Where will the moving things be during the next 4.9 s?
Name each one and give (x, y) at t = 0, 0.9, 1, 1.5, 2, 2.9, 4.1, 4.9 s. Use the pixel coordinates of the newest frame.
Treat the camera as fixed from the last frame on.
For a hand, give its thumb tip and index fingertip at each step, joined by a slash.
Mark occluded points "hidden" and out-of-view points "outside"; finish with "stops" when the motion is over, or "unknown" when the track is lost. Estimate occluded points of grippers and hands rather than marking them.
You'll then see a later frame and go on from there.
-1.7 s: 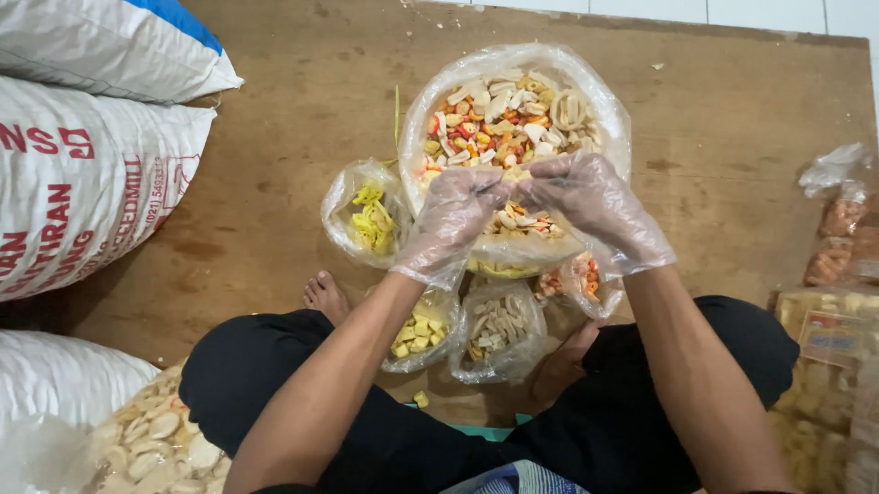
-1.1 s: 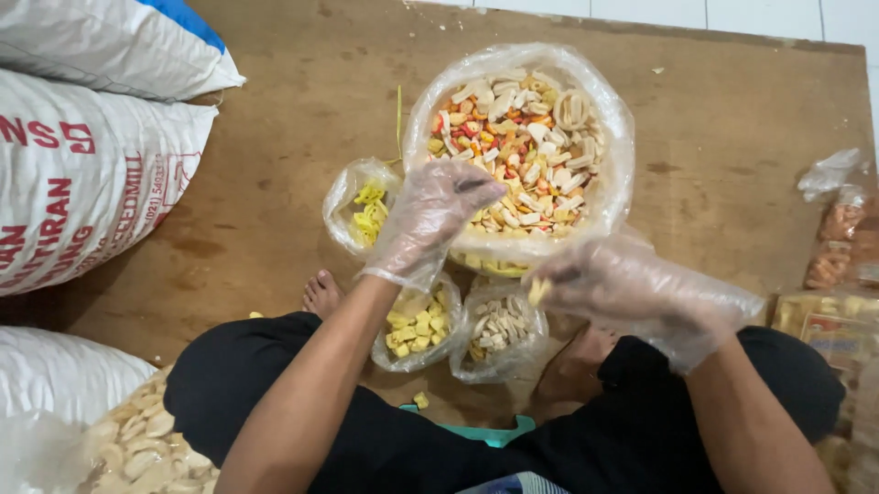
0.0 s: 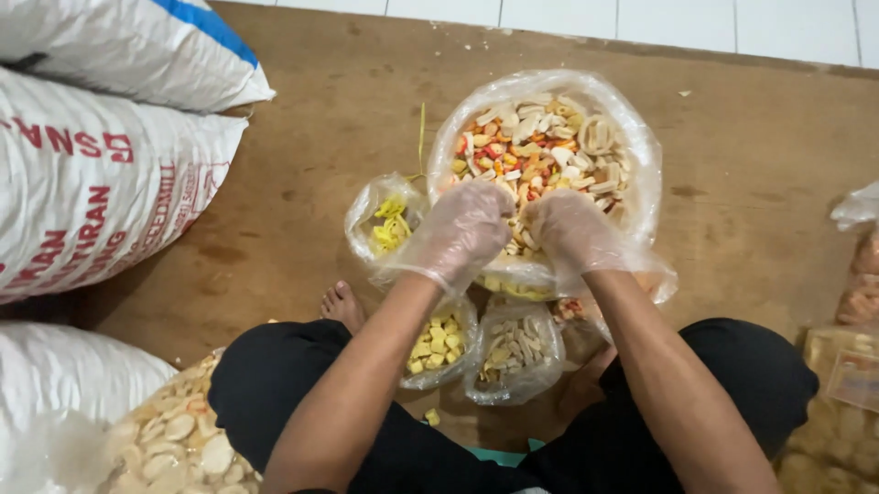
yellowish cracker piece: hidden hidden (546, 202) (578, 185) (572, 186) hidden hidden hidden
left hand: (499, 235)/(496, 240) (519, 247)/(501, 260) (544, 226)/(534, 232) (576, 198)/(591, 188) (569, 188)/(575, 170) (513, 343)/(519, 340) (490, 229)/(491, 238) (538, 197)/(528, 215)
right hand: (547, 241)/(541, 238) (559, 220)/(549, 206) (561, 218)/(549, 199) (576, 210)/(567, 193) (588, 186)/(592, 171) (572, 229)/(563, 237) (554, 222)/(540, 222) (543, 205)/(547, 191)

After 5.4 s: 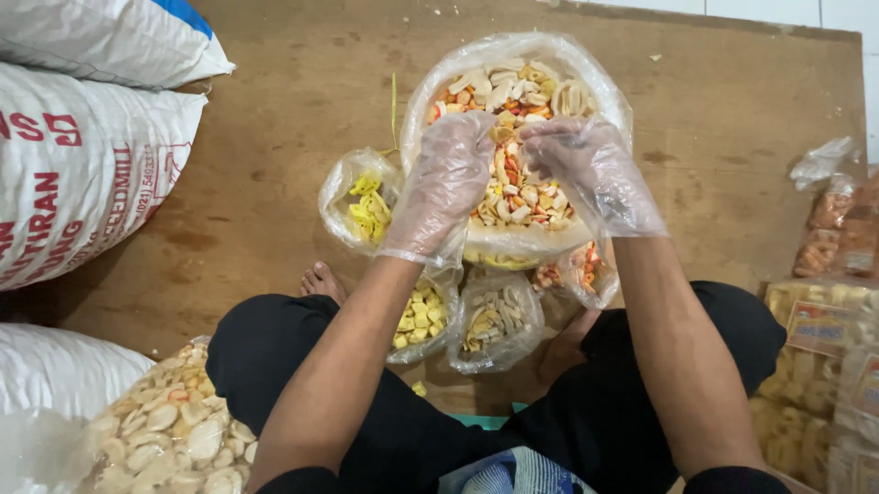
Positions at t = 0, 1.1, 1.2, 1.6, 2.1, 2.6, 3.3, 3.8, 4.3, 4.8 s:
cream oblong cracker piece: hidden hidden hidden hidden hidden (532, 151) (551, 251) hidden hidden hidden
left hand: (489, 146)/(497, 139) (511, 322)/(511, 326) (512, 324)/(510, 329) (507, 314)/(500, 315) (511, 215)/(507, 232) (525, 173)/(525, 182) (484, 116)/(489, 109) (507, 142)/(506, 131) (532, 152)/(514, 160) (539, 164)/(540, 168)
right hand: (528, 144)/(526, 134) (514, 226)/(487, 208) (506, 227)/(482, 209) (504, 223)/(501, 216) (521, 187)/(515, 171) (528, 157)/(534, 151) (526, 224)/(535, 230) (543, 152)/(544, 183) (525, 172)/(522, 154) (524, 183)/(516, 176)

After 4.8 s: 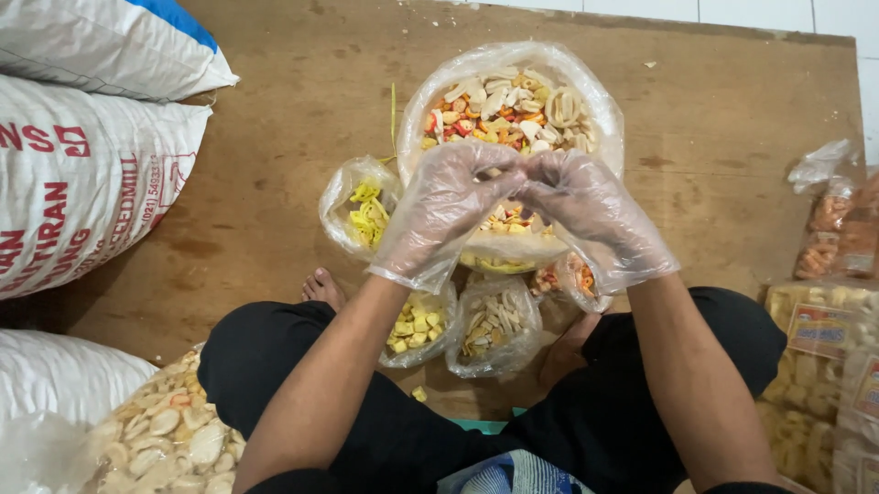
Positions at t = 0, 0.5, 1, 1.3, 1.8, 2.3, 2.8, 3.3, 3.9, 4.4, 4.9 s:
left hand: (527, 171)/(529, 175) (435, 202)/(438, 204) (453, 198)/(455, 205) (468, 189)/(471, 193) (469, 193)/(467, 197) (468, 194)/(471, 201) (495, 180)/(498, 181) (543, 208)/(545, 197) (468, 168)/(465, 157) (516, 221)/(519, 221) (524, 228)/(512, 237)
right hand: (515, 190)/(508, 184) (546, 188)/(521, 174) (523, 235)/(500, 229) (506, 294)/(497, 302) (495, 301)/(498, 312) (500, 311)/(505, 325) (541, 255)/(510, 249) (542, 225)/(530, 182) (543, 308)/(540, 315) (509, 267)/(524, 227) (516, 272)/(507, 251)

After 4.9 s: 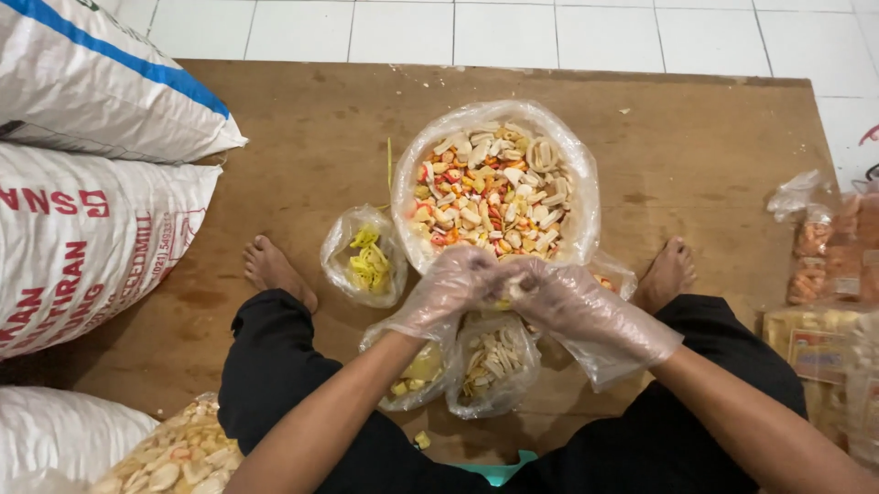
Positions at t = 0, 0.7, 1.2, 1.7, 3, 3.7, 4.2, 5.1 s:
whitish cracker piece: hidden hidden hidden hidden (502, 215) (498, 230) (501, 267) (509, 341)
left hand: (512, 265)/(502, 274) (488, 239)/(484, 246) (488, 264)/(477, 259) (486, 258)/(476, 261) (518, 217)/(519, 207) (495, 221)/(495, 210) (488, 216)/(483, 201) (484, 209)/(480, 213)
right hand: (509, 308)/(499, 288) (514, 266)/(505, 257) (527, 221)/(528, 215) (552, 208)/(559, 203) (492, 262)/(495, 251) (494, 250)/(487, 221) (508, 246)/(501, 233) (518, 338)/(502, 347)

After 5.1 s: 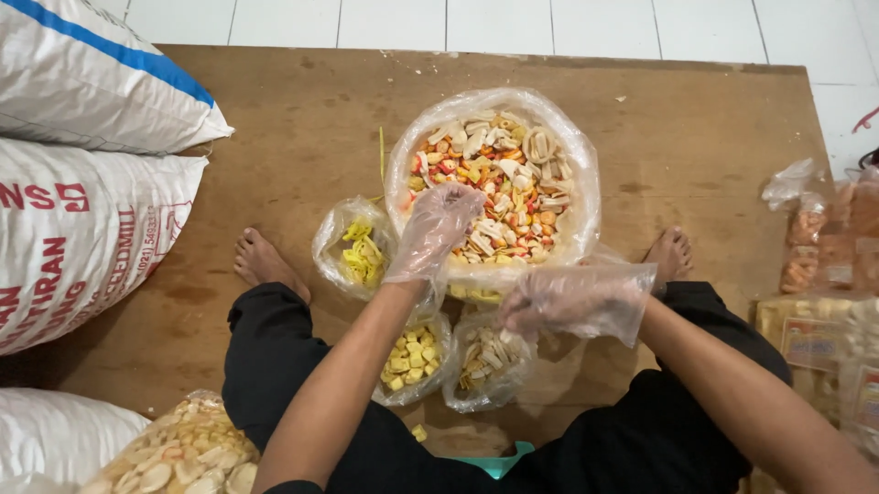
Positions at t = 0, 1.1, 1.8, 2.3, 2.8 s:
left hand: (479, 200)/(475, 204) (506, 208)/(477, 245) (448, 212)/(447, 206) (495, 236)/(483, 242) (490, 230)/(472, 241)
right hand: (515, 332)/(498, 341) (526, 361)/(514, 359) (517, 358)/(530, 355) (512, 354)/(521, 360) (511, 304)/(535, 315)

